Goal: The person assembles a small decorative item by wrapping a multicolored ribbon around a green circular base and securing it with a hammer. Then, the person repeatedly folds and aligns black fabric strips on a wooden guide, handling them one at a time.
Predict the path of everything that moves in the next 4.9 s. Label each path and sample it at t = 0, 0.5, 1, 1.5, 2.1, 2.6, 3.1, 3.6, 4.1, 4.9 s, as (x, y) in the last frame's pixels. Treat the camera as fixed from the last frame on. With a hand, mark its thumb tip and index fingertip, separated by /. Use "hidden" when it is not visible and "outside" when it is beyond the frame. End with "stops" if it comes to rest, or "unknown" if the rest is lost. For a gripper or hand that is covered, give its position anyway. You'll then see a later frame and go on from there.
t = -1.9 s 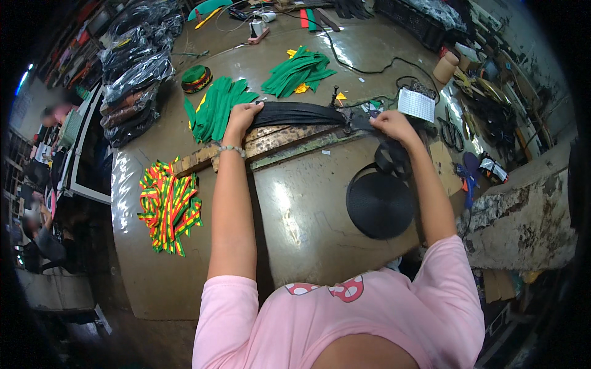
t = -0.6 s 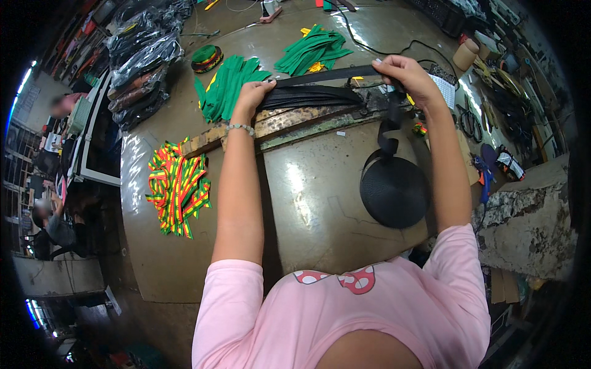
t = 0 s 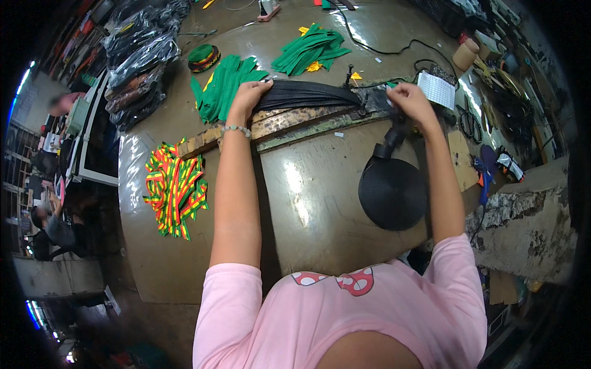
loose length of black webbing: (395, 109) (293, 93) (308, 93) (371, 101) (275, 76) (302, 80) (371, 100) (293, 69) (290, 84) (378, 101)
right hand: (383, 92)/(388, 98) (277, 78)/(283, 77) (320, 98)/(337, 103) (373, 101)/(379, 113) (278, 72)/(283, 70) (311, 79)/(326, 79) (374, 101)/(381, 109) (307, 65)/(309, 66) (290, 79)/(299, 78) (382, 99)/(391, 111)

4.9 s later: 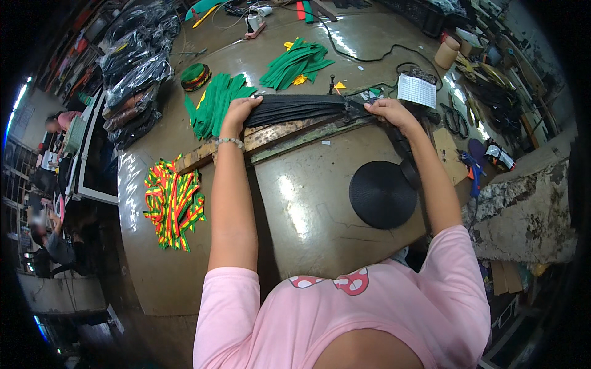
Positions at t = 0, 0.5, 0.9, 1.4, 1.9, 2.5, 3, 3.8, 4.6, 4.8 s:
bundle of cut black strips: (295, 110) (286, 110) (286, 110) (286, 110) (296, 110) (283, 113) (283, 113) (293, 108) (285, 112) (285, 112)
loose length of black webbing: (362, 108) (319, 75) (275, 99) (307, 94) (356, 108) (267, 95) (288, 103) (370, 111) (272, 98) (281, 100)
right hand: (365, 105)/(376, 116) (332, 77)/(331, 79) (270, 94)/(277, 95) (343, 87)/(358, 99) (359, 109)/(371, 118) (268, 91)/(275, 90) (297, 105)/(319, 110) (372, 109)/(382, 115) (277, 95)/(285, 98) (290, 99)/(311, 104)

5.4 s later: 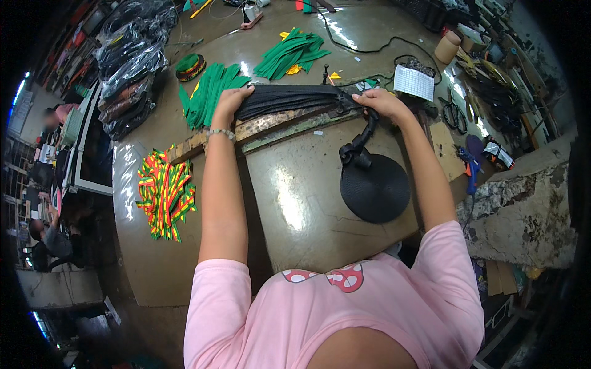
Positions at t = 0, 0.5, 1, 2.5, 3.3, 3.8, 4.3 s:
bundle of cut black strips: (288, 100) (270, 102) (270, 102) (270, 102) (288, 98) (273, 100) (273, 100)
loose length of black webbing: (351, 99) (267, 71) (270, 92) (269, 92) (351, 91) (341, 70) (264, 89)
right hand: (353, 98)/(365, 110) (280, 67)/(289, 73) (261, 84)/(276, 85) (262, 83)/(269, 83) (353, 87)/(366, 98) (345, 71)/(348, 77) (260, 81)/(269, 81)

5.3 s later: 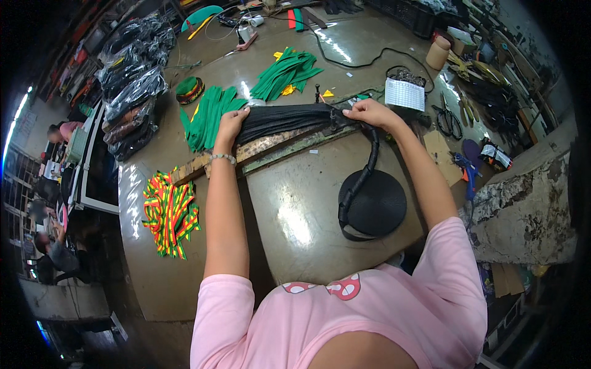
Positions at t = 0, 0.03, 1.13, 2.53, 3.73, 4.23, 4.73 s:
bundle of cut black strips: (286, 120) (286, 120) (276, 125) (276, 125) (119, 125) (158, 151) (155, 164)
loose length of black webbing: (342, 113) (341, 112) (268, 119) (384, 131) (390, 138) (400, 124) (387, 172)
left hand: (248, 109)/(250, 117) (249, 109)/(250, 117) (250, 109)/(252, 115) (259, 112)/(241, 93) (129, 138)/(124, 125) (159, 144)/(156, 126) (368, 182)/(364, 167)
right hand: (345, 112)/(363, 119) (346, 113)/(363, 119) (257, 114)/(275, 113) (374, 109)/(376, 120) (380, 114)/(383, 124) (405, 107)/(395, 111) (417, 182)/(414, 176)

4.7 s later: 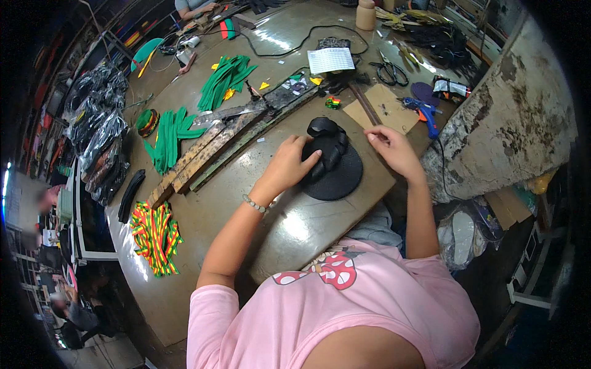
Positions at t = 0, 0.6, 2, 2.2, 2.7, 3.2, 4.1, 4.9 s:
roll of black webbing: (331, 169) (334, 179) (327, 165) (327, 165) (322, 159) (328, 151) (335, 160) (337, 182)
loose length of black webbing: (334, 137) (392, 149) (343, 221) (289, 206) (316, 234) (389, 189) (379, 176) (382, 244)
left hand: (316, 151)/(310, 139) (326, 161)/(335, 152) (344, 195)/(354, 191) (300, 179)/(312, 181) (312, 183)/(321, 156) (325, 162)/(324, 148) (342, 197)/(337, 156) (366, 213)/(362, 194)
right hand: (367, 136)/(364, 132) (437, 153)/(439, 139) (354, 246)/(363, 233) (357, 208)/(359, 189) (366, 163)/(368, 162) (422, 264)/(425, 267) (394, 196)/(391, 188) (377, 181)/(376, 169)

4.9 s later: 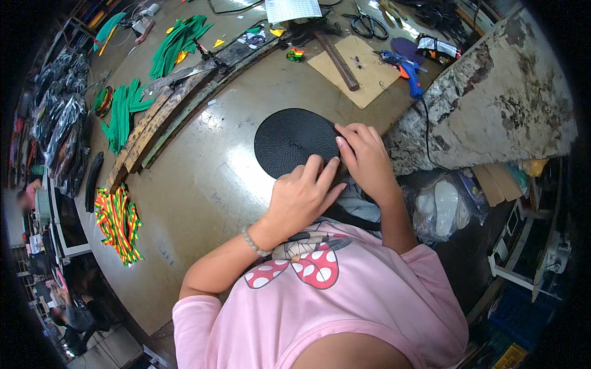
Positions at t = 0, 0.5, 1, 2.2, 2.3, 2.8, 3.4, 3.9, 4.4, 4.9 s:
roll of black webbing: (296, 146) (264, 118) (264, 113) (278, 109) (283, 104) (285, 99) (291, 93) (292, 98) (291, 102) (298, 99)
loose length of black webbing: (356, 219) (319, 111) (340, 133) (365, 138) (365, 140) (337, 97) (377, 130) (386, 138) (372, 133) (380, 145)
left hand: (334, 182)/(329, 160) (278, 159)/(259, 127) (298, 125)/(287, 110) (264, 117)/(275, 106) (267, 114)/(279, 102) (271, 108)/(283, 94) (279, 106)/(291, 91) (285, 106)/(297, 92) stops
right hand: (348, 144)/(347, 130) (339, 123)/(335, 115) (259, 67)/(249, 81) (412, 200)/(413, 201) (417, 218)/(420, 219) (348, 115)/(354, 103) (403, 152)/(406, 144) (411, 210)/(413, 212) (379, 165)/(374, 178) (390, 163)/(380, 162)

